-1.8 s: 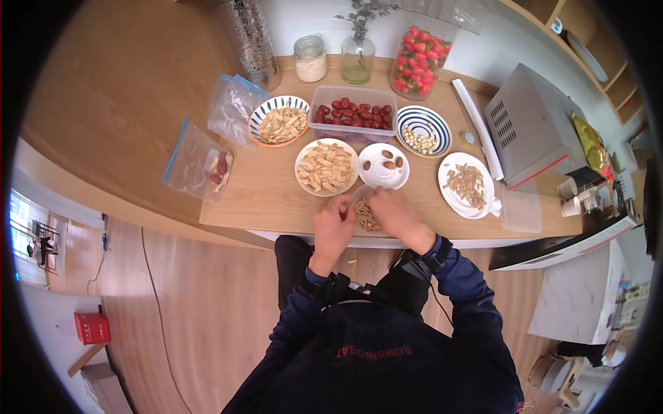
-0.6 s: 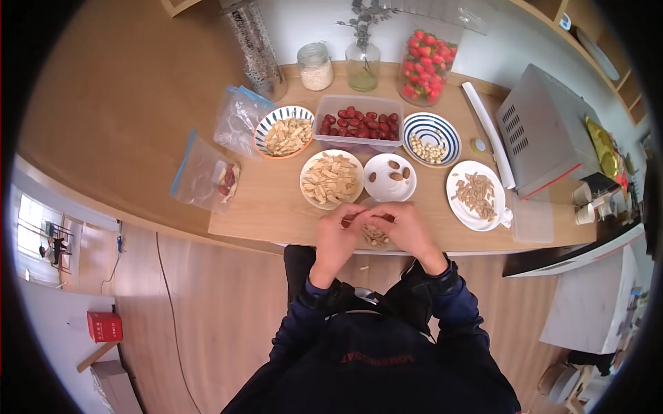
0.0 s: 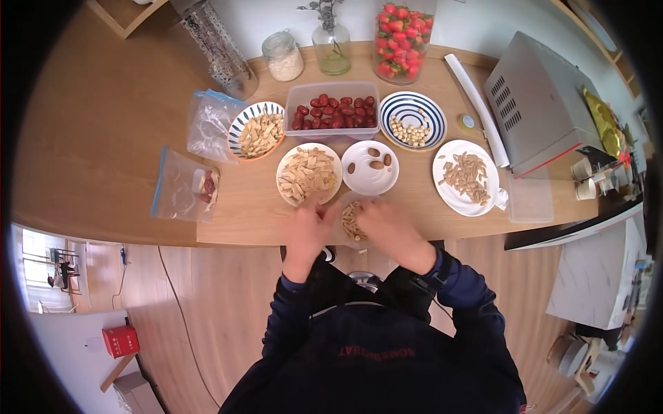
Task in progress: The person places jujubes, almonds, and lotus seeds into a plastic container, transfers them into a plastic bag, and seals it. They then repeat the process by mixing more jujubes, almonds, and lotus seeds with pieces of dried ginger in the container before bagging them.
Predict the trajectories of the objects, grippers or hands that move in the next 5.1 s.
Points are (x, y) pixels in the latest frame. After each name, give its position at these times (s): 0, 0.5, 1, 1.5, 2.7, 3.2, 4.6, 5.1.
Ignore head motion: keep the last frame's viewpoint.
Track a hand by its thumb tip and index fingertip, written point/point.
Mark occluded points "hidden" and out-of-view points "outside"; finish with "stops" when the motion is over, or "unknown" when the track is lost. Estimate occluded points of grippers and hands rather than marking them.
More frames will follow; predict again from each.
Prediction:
left hand: (333, 206)/(327, 199) (339, 214)/(337, 209) (340, 215)/(338, 207) (339, 215)/(336, 207) (346, 218)/(342, 210) (343, 219)/(341, 211) (338, 215)/(333, 207) (338, 218)/(335, 210)
right hand: (366, 225)/(364, 217) (367, 219)/(361, 209) (368, 219)/(363, 215) (362, 209)/(358, 206) (374, 233)/(372, 232) (370, 236)/(369, 233) (368, 236)/(365, 235) (363, 246)/(362, 244)

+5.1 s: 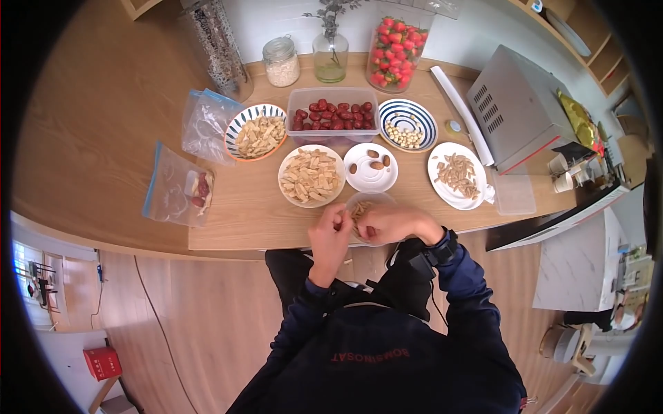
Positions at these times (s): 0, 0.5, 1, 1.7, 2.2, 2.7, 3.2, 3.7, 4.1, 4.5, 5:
small round clear plastic container: (370, 216) (370, 216) (370, 216) (391, 209) (410, 184) (481, 171) (472, 170) (419, 178) (364, 211) stops
left hand: (347, 214)/(343, 207) (349, 216)/(344, 208) (345, 216)/(342, 211) (363, 206)/(358, 196) (352, 205)/(351, 211) (354, 208)/(352, 214) (355, 208)/(352, 214) (355, 208)/(352, 213) (345, 201)/(345, 211) (335, 201)/(330, 199) (167, 182)/(154, 174)
right hand: (372, 241)/(370, 240) (375, 238)/(372, 236) (403, 129)/(406, 121) (417, 199)/(406, 185) (440, 179)/(422, 176) (498, 180)/(500, 178) (461, 188)/(481, 168) (438, 182)/(434, 176) (398, 198)/(396, 198) (394, 210)/(393, 200) (410, 194)/(406, 186)

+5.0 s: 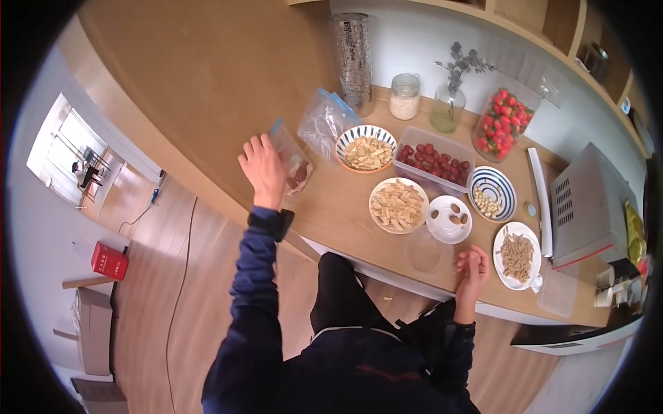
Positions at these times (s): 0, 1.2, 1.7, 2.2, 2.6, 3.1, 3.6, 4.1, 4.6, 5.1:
clear zip bag with blue seal: (289, 161) (375, 282) (366, 273) (357, 262) (342, 241) (338, 254) (363, 259) (374, 236) (372, 250) (409, 239)
handful of red jujubes: (297, 176) hidden hidden hidden (347, 249) (326, 255) hidden hidden hidden hidden
left hand: (278, 154)/(269, 142) (383, 274)/(383, 281) (355, 265)/(352, 285) (336, 258)/(335, 276) (296, 233)/(295, 257) (311, 246)/(302, 265) (332, 268)/(315, 242) (343, 262)/(334, 246) (376, 282)/(376, 280) (361, 231)/(362, 227)
right hand: (473, 253)/(472, 246) (382, 276)/(386, 278) (368, 278)/(375, 278) (354, 273)/(362, 273) (413, 219)/(424, 206) (322, 286)/(320, 216) (336, 251)/(341, 246) (349, 254)/(347, 237) (354, 269)/(354, 255) (439, 229)/(449, 214)

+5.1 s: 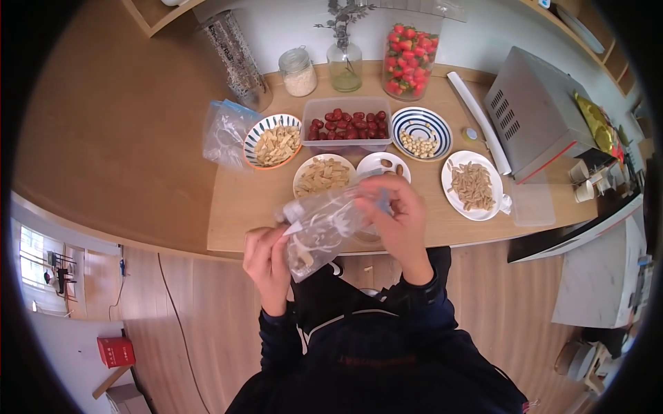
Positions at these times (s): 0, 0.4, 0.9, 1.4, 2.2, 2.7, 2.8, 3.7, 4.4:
clear zip bag with blue seal: (327, 226) (346, 221) (372, 227) (344, 225) (236, 209) stops
left hand: (282, 234)/(281, 229) (310, 212)/(308, 206) (371, 208)/(368, 198) (287, 233)/(282, 224) (267, 220)/(255, 206) (352, 275)/(356, 252) (353, 275)/(362, 250) (367, 279)/(376, 270) (359, 265)/(330, 272)
right hand: (356, 202)/(361, 182) (383, 202)/(387, 192) (406, 199)/(399, 198) (391, 211)/(392, 203) (397, 211)/(401, 202) (325, 242)/(320, 233) (328, 241)/(327, 231) (337, 240)/(335, 236) (331, 240)/(333, 232)

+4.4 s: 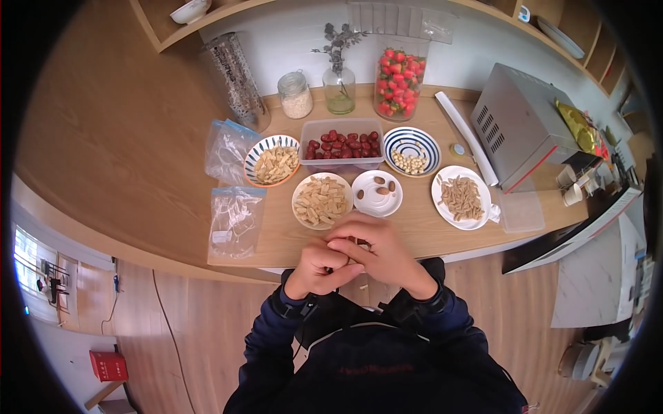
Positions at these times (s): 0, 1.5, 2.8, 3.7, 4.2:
handful of red jujubes: hidden hidden hidden (358, 239) (386, 204)
left hand: (358, 268)/(331, 276) (368, 268)/(364, 259) (396, 271)/(371, 270) (340, 229)/(339, 220) (372, 244)/(370, 236)
right hand: (332, 245)/(334, 238) (366, 260)/(347, 248) (378, 262)/(365, 242) (361, 240)/(356, 234) (387, 208)/(388, 199)

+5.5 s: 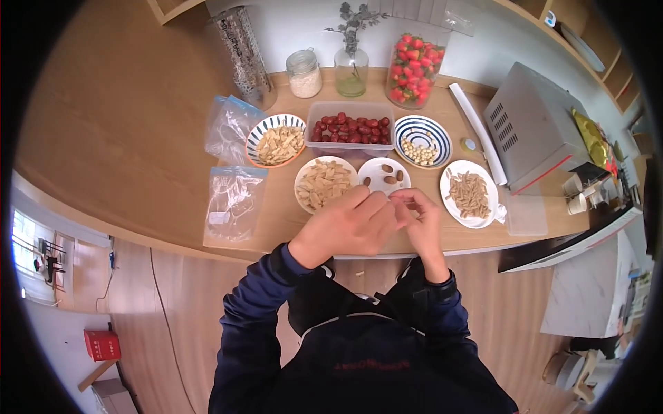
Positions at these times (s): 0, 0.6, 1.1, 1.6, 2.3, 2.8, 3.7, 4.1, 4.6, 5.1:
left hand: (393, 214)/(378, 221) (401, 249)/(377, 249) (376, 254)/(367, 253) (376, 247)/(366, 249) (376, 244)/(367, 248) (377, 246)/(369, 249) (368, 254)/(370, 244) (371, 257)/(374, 245) (377, 257)/(368, 254) (378, 266)/(368, 268)
right hand: (395, 201)/(394, 197) (405, 238)/(408, 220) (381, 264)/(380, 244) (379, 256)/(382, 245) (380, 252)/(385, 244) (381, 252)/(384, 244) (371, 236)/(374, 231) (366, 231)/(369, 227) (390, 215)/(390, 211) (374, 269)/(374, 257)

